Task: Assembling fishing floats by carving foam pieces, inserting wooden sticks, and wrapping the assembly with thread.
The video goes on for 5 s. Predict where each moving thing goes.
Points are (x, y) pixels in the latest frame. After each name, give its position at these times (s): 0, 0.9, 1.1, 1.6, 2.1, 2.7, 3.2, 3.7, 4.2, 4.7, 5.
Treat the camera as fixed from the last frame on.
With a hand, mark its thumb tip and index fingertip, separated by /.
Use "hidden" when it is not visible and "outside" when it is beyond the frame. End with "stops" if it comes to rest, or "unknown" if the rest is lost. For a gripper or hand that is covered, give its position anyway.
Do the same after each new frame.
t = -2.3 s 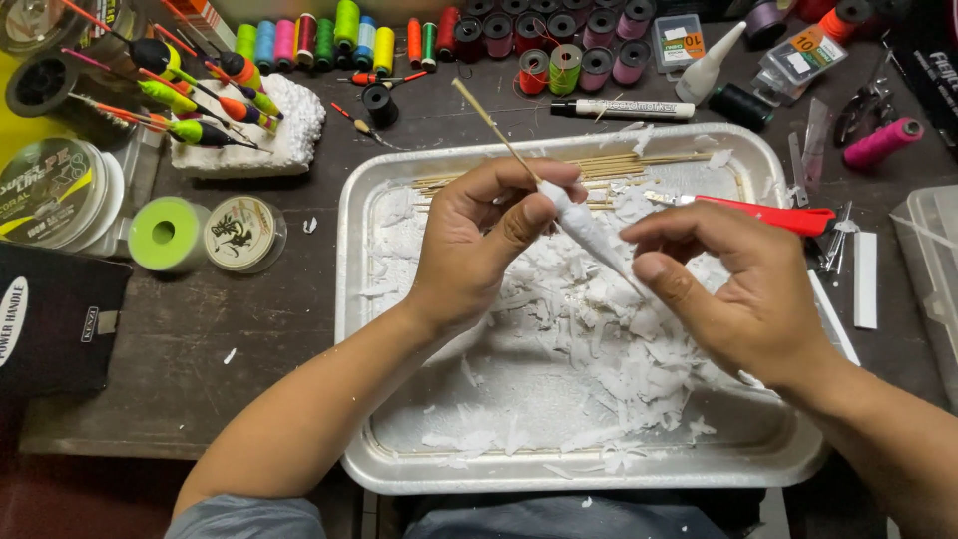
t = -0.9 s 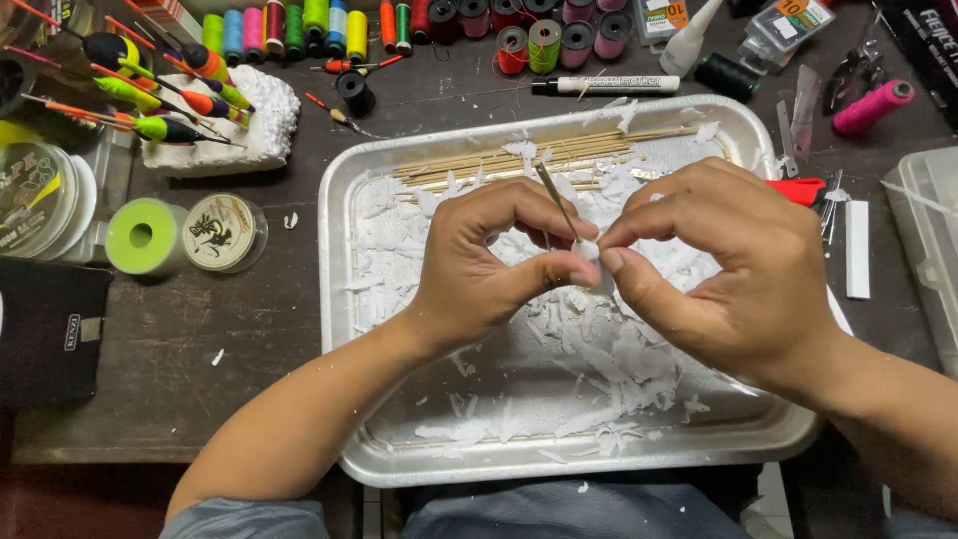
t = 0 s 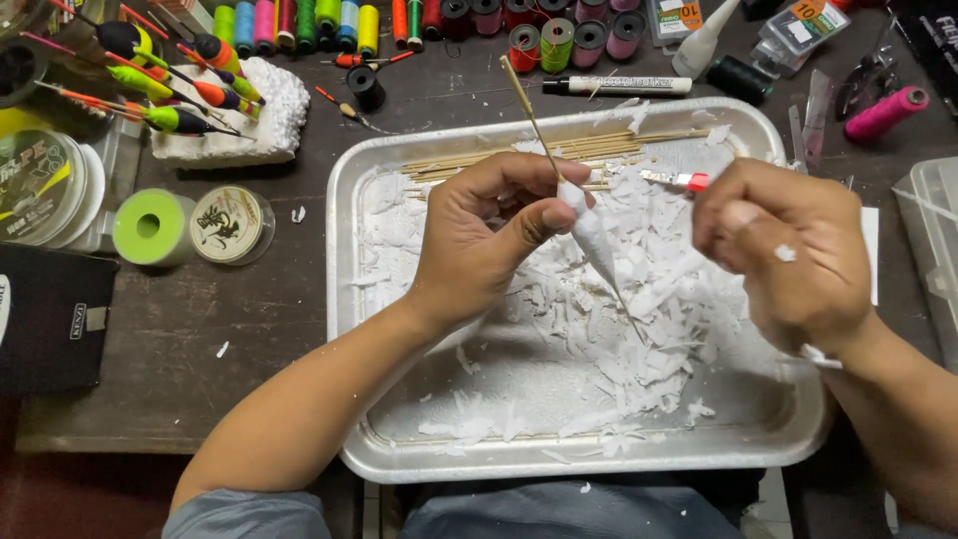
white foam float on wooden stick: (590, 232) (553, 209) (553, 218) (594, 180) (680, 80) (707, 89) (665, 101) (690, 79) (697, 75) (690, 68) (658, 97)
pile of white foam shavings: (591, 292) (591, 292) (591, 292) (591, 292) (591, 292) (590, 259) (577, 246) (590, 261) (582, 258) (580, 252) (592, 263)
left hand: (570, 207)/(569, 185) (514, 169)/(532, 155) (517, 177)/(539, 156) (467, 132)/(524, 111) (521, 288)/(529, 289) (605, 382)/(631, 364) (580, 392)/(624, 362) (486, 242)/(547, 229) (473, 252)/(506, 262) (493, 249)/(532, 258) (570, 258)/(573, 242)
right hand: (733, 214)/(701, 249) (607, 248)/(619, 246) (685, 244)/(661, 231) (652, 286)/(620, 293) (695, 192)/(684, 194) (714, 192)/(702, 193) (684, 206)/(672, 211) (690, 198)/(688, 207) (707, 176)/(694, 185) (689, 173)/(685, 181) (651, 219)/(657, 226)

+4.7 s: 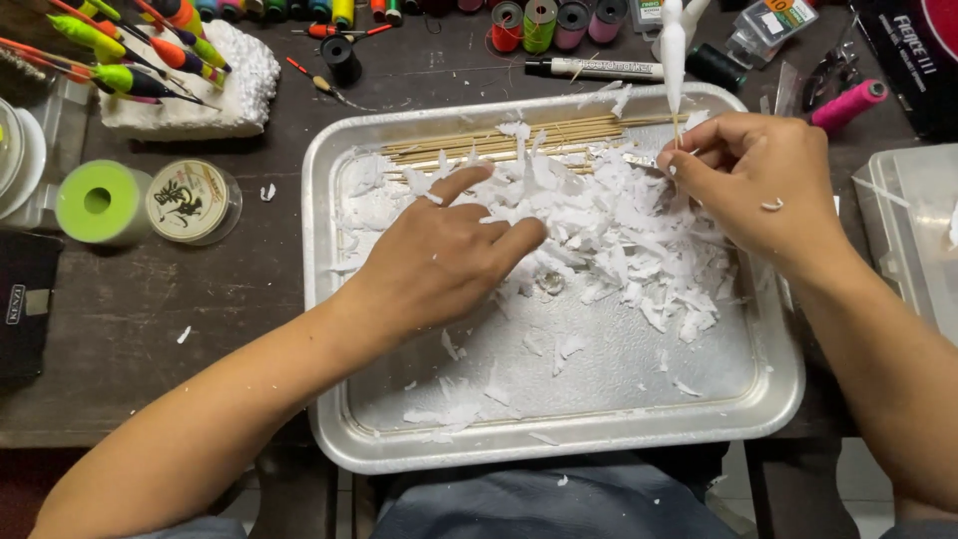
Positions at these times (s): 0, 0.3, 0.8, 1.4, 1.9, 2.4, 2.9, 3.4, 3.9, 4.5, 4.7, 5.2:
white foam float on wooden stick: (674, 49) (646, 74) (821, 35) (755, 43) (710, 48) (681, 31) (692, 39) (603, 228) (597, 319) (604, 232) (617, 229) (570, 180)
pile of white foam shavings: (569, 228) (582, 238) (592, 239) (567, 234) stops
left hand: (480, 225)/(519, 235) (560, 232)/(563, 216) (587, 241)/(617, 157) (644, 344)/(637, 352) (749, 378)/(806, 316) (640, 305)/(674, 282) (569, 335)/(500, 320) (316, 227)/(354, 121) (253, 173)/(391, 105) (589, 243)/(581, 193) (573, 199)/(599, 214) (537, 185)/(548, 168)
right hand: (670, 155)/(667, 163) (636, 197)/(642, 204) (708, 131)/(708, 148) (684, 67)/(692, 90) (718, 138)/(728, 153) (670, 164)/(700, 167) (701, 170)/(685, 195) (688, 264)/(699, 265) (690, 299)/(741, 311) (701, 245)/(725, 233) (701, 229)/(732, 234) (828, 161)/(816, 186)

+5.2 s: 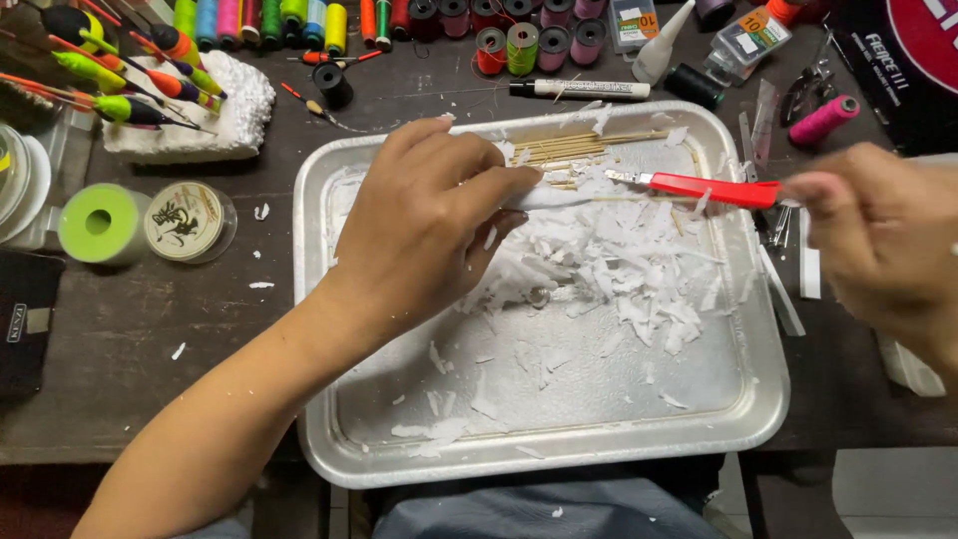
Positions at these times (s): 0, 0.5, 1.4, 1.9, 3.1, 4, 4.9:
white foam float on wooden stick: (548, 195) (593, 235) (588, 214) (600, 187) (717, 65) (436, 99) (474, 95)
black thread spool with green core: (693, 85) (693, 85) (693, 85) (693, 85) (693, 85) (693, 85) (735, 30)
left hand: (517, 200)/(526, 184) (582, 219)/(553, 237) (526, 178)/(531, 221) (614, 438)/(655, 306) (580, 295)/(595, 259) (462, 130)/(448, 61) (501, 124)/(501, 66)
right hand: (802, 170)/(794, 195) (581, 251)/(602, 219) (619, 224)/(632, 197) (659, 201)/(659, 199) (713, 164)/(707, 186) (775, 108)/(772, 96) (735, 52)/(754, 2)

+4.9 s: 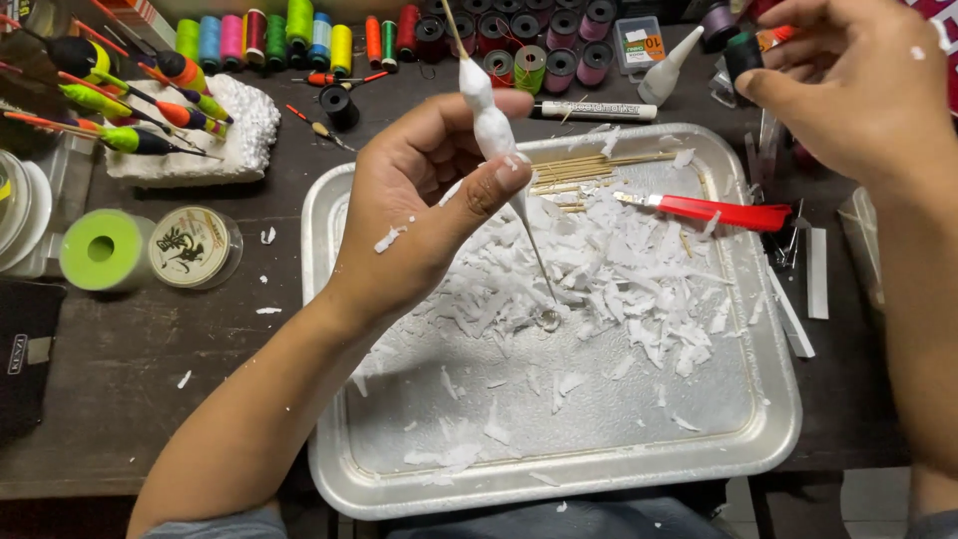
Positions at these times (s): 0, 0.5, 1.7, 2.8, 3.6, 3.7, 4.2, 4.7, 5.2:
white foam float on wooden stick: (495, 138) (523, 192) (473, 194) (457, 149) (522, 168) (532, 190) (580, 223) (562, 299) (553, 289)
black thread spool with green core: (744, 60) (654, 206) (592, 229) (584, 398) (641, 326) stops
left hand: (523, 168)/(522, 108) (534, 204)/(555, 204) (558, 227)/(500, 208) (450, 142)/(476, 156) (509, 214)/(549, 152) (489, 231)/(570, 174) (496, 268)/(610, 211) (594, 362)/(616, 317) (608, 319)/(591, 321)
right hand: (744, 81)/(762, 33) (673, 213)/(677, 153) (593, 311)/(582, 301) (588, 405)/(612, 405) outside/(667, 532) outside (674, 520)/(697, 519) (602, 369)/(606, 374) (596, 299)/(583, 263)

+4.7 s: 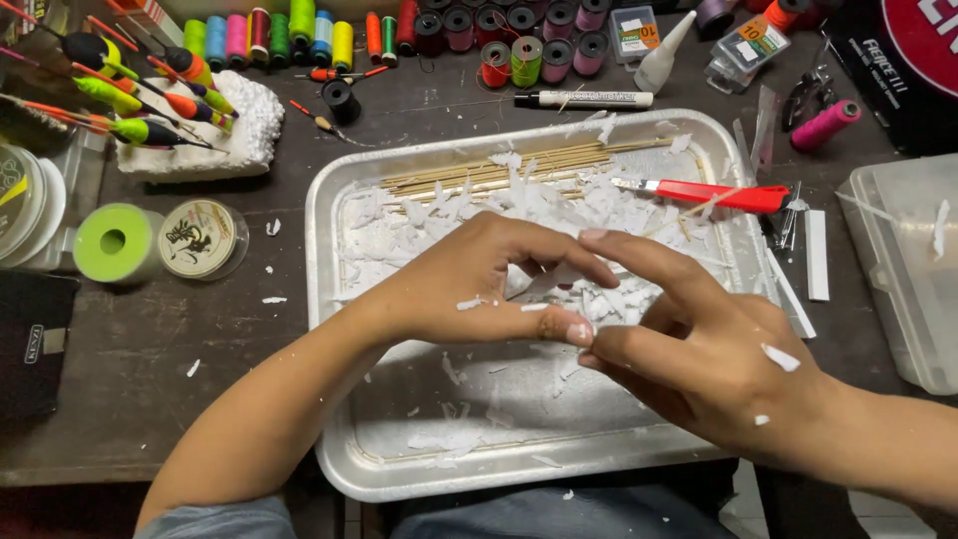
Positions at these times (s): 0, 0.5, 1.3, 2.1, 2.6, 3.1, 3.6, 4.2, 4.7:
white foam float on wooden stick: (557, 275) (548, 266) (561, 196) (553, 203) (560, 206) (516, 163) (512, 164) (528, 197) (559, 231)
black thread spool with green core: (633, 297) (633, 297) (633, 297) (633, 297) (633, 297) (641, 304) (591, 398) (586, 388) (586, 388)
left hand: (588, 334)/(611, 292) (601, 293)/(587, 297) (568, 225)/(572, 223) (552, 235)/(579, 224) (564, 235)/(555, 237) (510, 194)/(543, 180) (521, 190)/(501, 129) (572, 263)/(562, 213) (578, 267)/(575, 264)
right hand: (598, 345)/(602, 349) (591, 278)/(576, 238) (621, 237)/(637, 233) (621, 235)/(631, 230) (658, 254)/(663, 249) (656, 316)/(673, 297) (599, 412)/(615, 389) (628, 294)/(608, 278) (645, 276)/(643, 261)

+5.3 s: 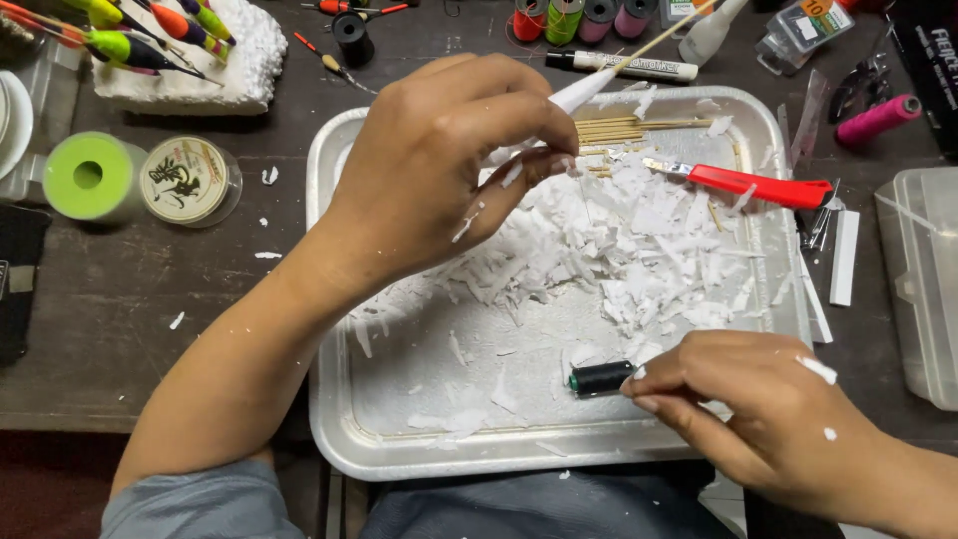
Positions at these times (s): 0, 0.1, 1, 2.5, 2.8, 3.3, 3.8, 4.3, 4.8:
white foam float on wooden stick: (551, 108) (546, 102) (570, 129) (569, 222) (570, 223) (572, 228) (561, 229) (568, 242) (601, 262)
left hand: (564, 147)/(564, 145) (557, 144)/(562, 140) (553, 161)/(561, 175) (548, 262)/(614, 178) (547, 264)/(587, 191) (550, 259)/(591, 206) (546, 247)/(587, 217) (552, 260)/(595, 235) (611, 246)/(619, 243)
right hand: (648, 403)/(639, 394) (641, 410)/(635, 403) (638, 246)/(638, 249) (609, 245)/(616, 265) (609, 251)/(620, 276) (602, 259)/(618, 281) (586, 271)/(592, 279) (651, 264)/(681, 242) (639, 285)/(627, 234)

